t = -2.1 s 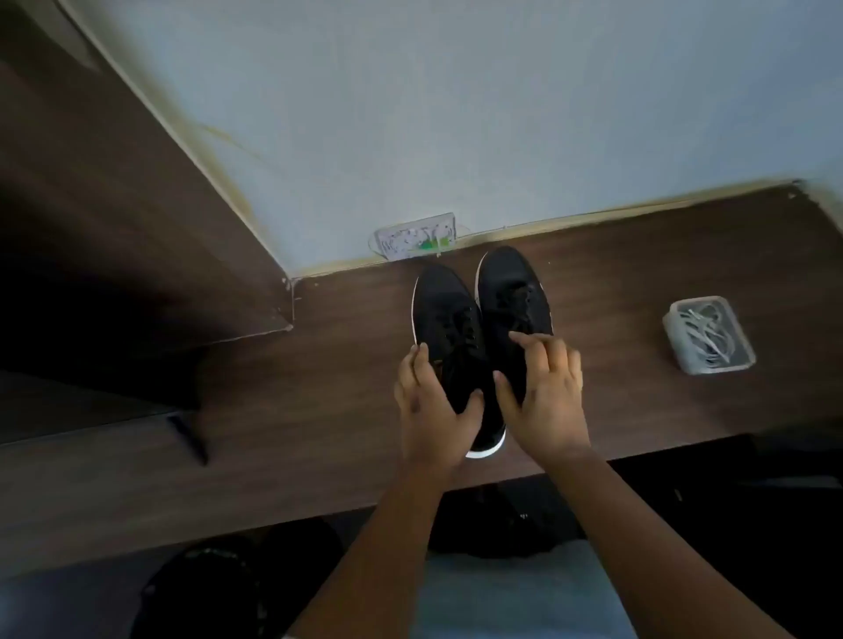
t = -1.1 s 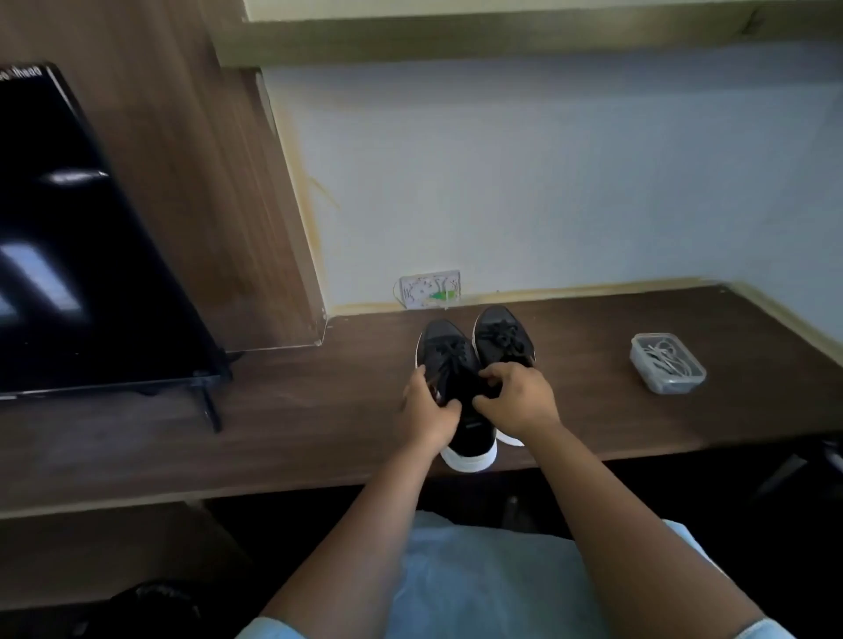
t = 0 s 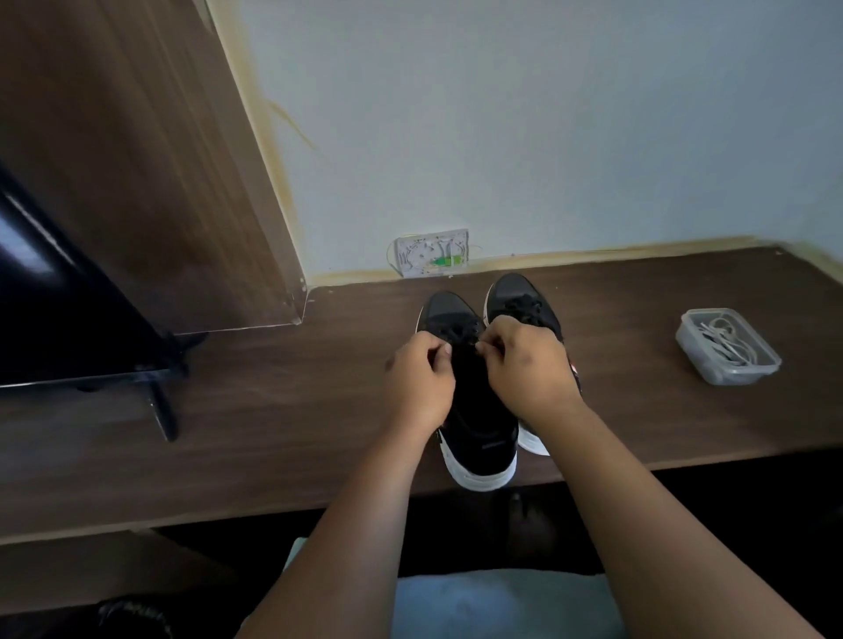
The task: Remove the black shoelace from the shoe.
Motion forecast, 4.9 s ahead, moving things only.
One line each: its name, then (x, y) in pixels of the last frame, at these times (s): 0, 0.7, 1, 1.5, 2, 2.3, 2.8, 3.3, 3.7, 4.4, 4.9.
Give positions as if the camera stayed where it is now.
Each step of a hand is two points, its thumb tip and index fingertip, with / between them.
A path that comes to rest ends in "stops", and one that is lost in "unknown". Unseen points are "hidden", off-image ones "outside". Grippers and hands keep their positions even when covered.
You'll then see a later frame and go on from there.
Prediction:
black sneaker with white sole: (466, 391) (462, 394) (464, 394) (469, 400) (467, 400) (467, 401) stops
black shoelace: (460, 343) (414, 351) (453, 345) (463, 344) (447, 348) (449, 358) (469, 346) (464, 347) (469, 351) (467, 356) (465, 359)
left hand: (439, 342)/(446, 349) (272, 309)/(289, 319) (420, 351)/(416, 344) (460, 349)/(455, 343) (406, 318)/(402, 314) (417, 330)/(419, 327) (465, 350)/(455, 361) (434, 354)/(418, 342) (342, 332)/(339, 331) (466, 361)/(458, 360) (441, 368)/(441, 369)
right hand: (484, 341)/(489, 346) (468, 353)/(467, 341) (469, 355)/(473, 348) (482, 345)/(478, 347) (485, 338)/(481, 342) (490, 339)/(480, 332) (518, 332)/(513, 309) (519, 298)/(509, 325) (700, 244)/(629, 270) (481, 366)/(487, 361) (523, 350)/(507, 333)

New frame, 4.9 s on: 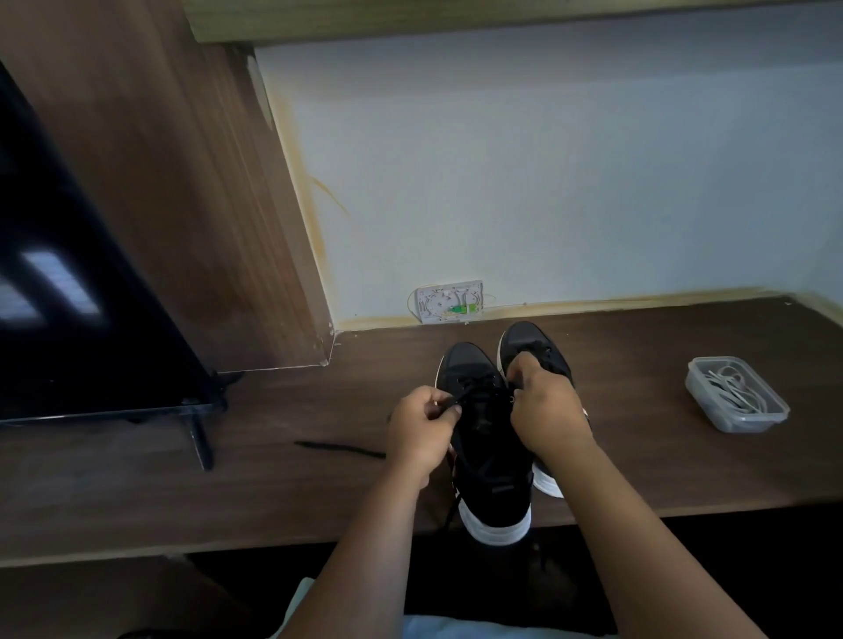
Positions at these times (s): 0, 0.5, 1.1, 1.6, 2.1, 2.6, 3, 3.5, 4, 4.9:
black sneaker with white sole: (485, 443) (485, 441) (488, 442) (485, 442) (468, 464) (468, 468) (468, 456) stops
black shoelace: (479, 401) (470, 396) (488, 382) (493, 402) (470, 416) (468, 419) (465, 403) (462, 403) (473, 405) (462, 404)
left hand: (456, 407)/(456, 408) (454, 395)/(453, 405) (456, 394)/(455, 405) (480, 407)/(481, 384) (470, 406)/(466, 415) (456, 421)/(458, 411) (457, 410)/(464, 386) (441, 373)/(443, 377) (485, 416)/(475, 388) (462, 388)/(428, 410)
right hand: (531, 392)/(516, 376) (486, 383)/(480, 380) (552, 342)/(556, 342) (597, 452)/(531, 432) (478, 402)/(489, 389) (484, 420)/(485, 417) (491, 402)/(481, 403) (500, 400)/(488, 403) (493, 401)/(485, 404) (498, 399)/(474, 372)

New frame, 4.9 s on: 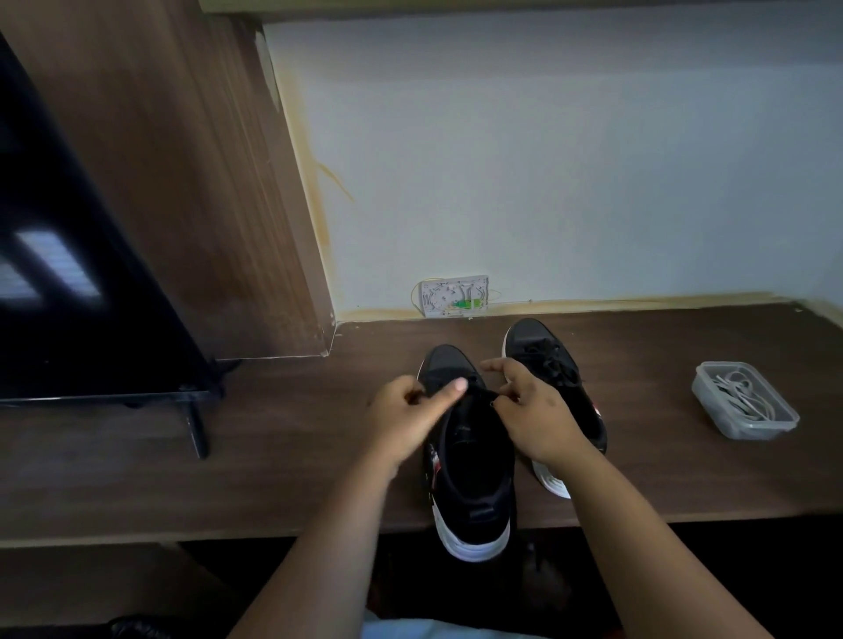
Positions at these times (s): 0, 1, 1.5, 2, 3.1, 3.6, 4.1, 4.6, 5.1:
black shoelace: (465, 401) (457, 403) (448, 400) (457, 400) (468, 383) (494, 384) (476, 398) (469, 396) (458, 394)
left hand: (466, 384)/(430, 406) (435, 386)/(438, 397) (468, 460)/(452, 485) (460, 394)/(457, 392) (424, 397)/(424, 381) (470, 451)/(485, 420) (464, 377)/(464, 369) (453, 374)/(467, 385) (453, 367)/(440, 362)
right hand: (503, 397)/(479, 369) (472, 393)/(465, 387) (468, 393)/(458, 385) (466, 380)/(468, 386) (505, 347)/(499, 349) (557, 327)/(545, 326) (484, 395)/(490, 384) (481, 406)/(487, 407) (481, 396)/(497, 416)

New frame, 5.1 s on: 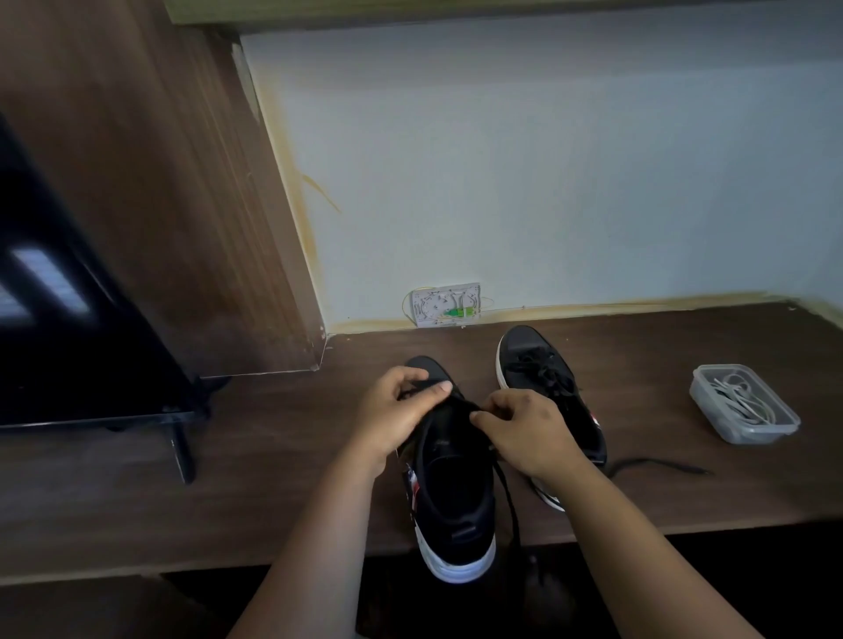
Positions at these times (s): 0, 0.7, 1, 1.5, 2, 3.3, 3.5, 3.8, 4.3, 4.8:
black shoelace: (450, 408) (421, 411) (444, 402) (421, 408) (416, 415) (546, 366) (507, 413) (463, 407) (452, 399) (451, 404)
left hand: (445, 380)/(432, 375) (362, 383)/(354, 371) (439, 387)/(440, 389) (412, 371)/(406, 376) (334, 415)/(317, 411) (401, 433)/(370, 412) (411, 425)/(380, 403) (417, 400)/(427, 375) (421, 375)/(417, 380) (451, 400)/(447, 380)
right hand: (475, 409)/(492, 430) (473, 412)/(494, 432) (474, 413)/(495, 430) (472, 415)/(497, 431) (461, 411)/(493, 432) (697, 255)/(668, 281) (634, 336)/(610, 369) (468, 404)/(494, 396) (481, 399)/(479, 377) (475, 401)/(468, 393)

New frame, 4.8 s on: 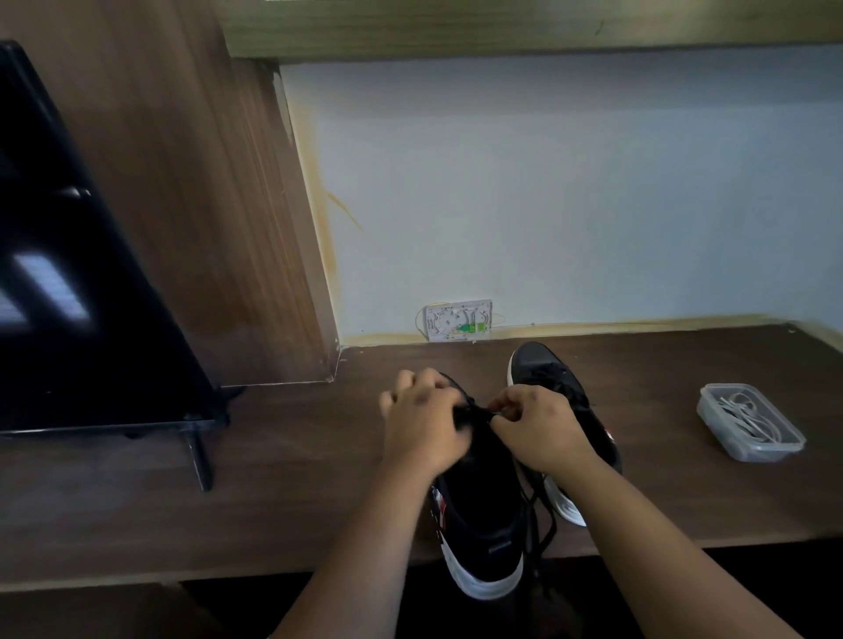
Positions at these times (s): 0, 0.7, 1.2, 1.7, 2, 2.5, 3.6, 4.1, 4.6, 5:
black shoelace: (472, 416) (407, 421) (457, 411) (457, 412) (451, 413) (438, 410) (477, 418) (489, 414) (461, 417) (486, 415)
left hand: (471, 413)/(466, 393) (315, 366)/(320, 369) (439, 402)/(426, 389) (464, 408)/(440, 424) (414, 436)/(426, 425) (431, 429)/(439, 422) (457, 405)/(465, 366) (458, 412)/(465, 405) (434, 400)/(435, 408) (472, 418)/(476, 406)
right hand: (494, 414)/(487, 406) (503, 409)/(496, 404) (500, 410)/(488, 407) (506, 413)/(488, 409) (512, 418)/(483, 401) (445, 396)/(425, 379) (487, 419)/(487, 407) (507, 390)/(501, 384) (500, 411)/(490, 412) (509, 412)/(489, 410)

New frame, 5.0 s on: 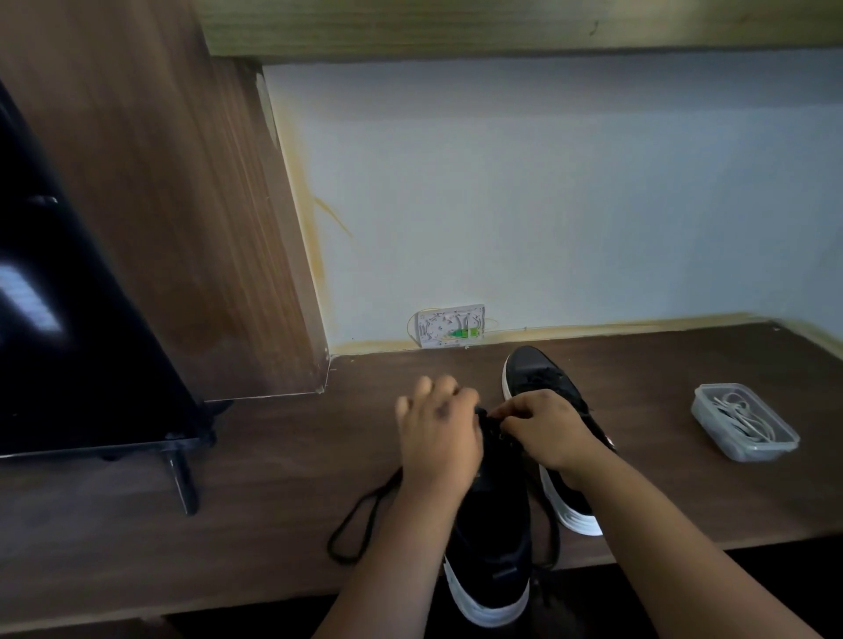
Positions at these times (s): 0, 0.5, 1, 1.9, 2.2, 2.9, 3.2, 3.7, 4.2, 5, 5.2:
black shoelace: (485, 424) (483, 422) (453, 421) (464, 401) (415, 390) (512, 393) (484, 430) (460, 424) (428, 443) (425, 406) (385, 389)
left hand: (470, 428)/(474, 415) (474, 425)/(471, 409) (400, 385)/(397, 401) (438, 372)/(437, 375) (349, 354)/(349, 356) (461, 433)/(464, 445) (428, 424)/(435, 410) (448, 397)/(457, 417) (393, 433)/(396, 455) (390, 367)/(396, 367) (307, 339)/(303, 340)
right hand: (508, 420)/(488, 418) (508, 423)/(491, 413) (524, 416)/(499, 410) (518, 417)/(495, 412) (507, 417)/(483, 376) (580, 311)/(558, 330) (561, 441)/(531, 443) (470, 415)/(459, 379) (461, 403)/(461, 415) (486, 426)/(472, 414) (487, 407)/(480, 398)

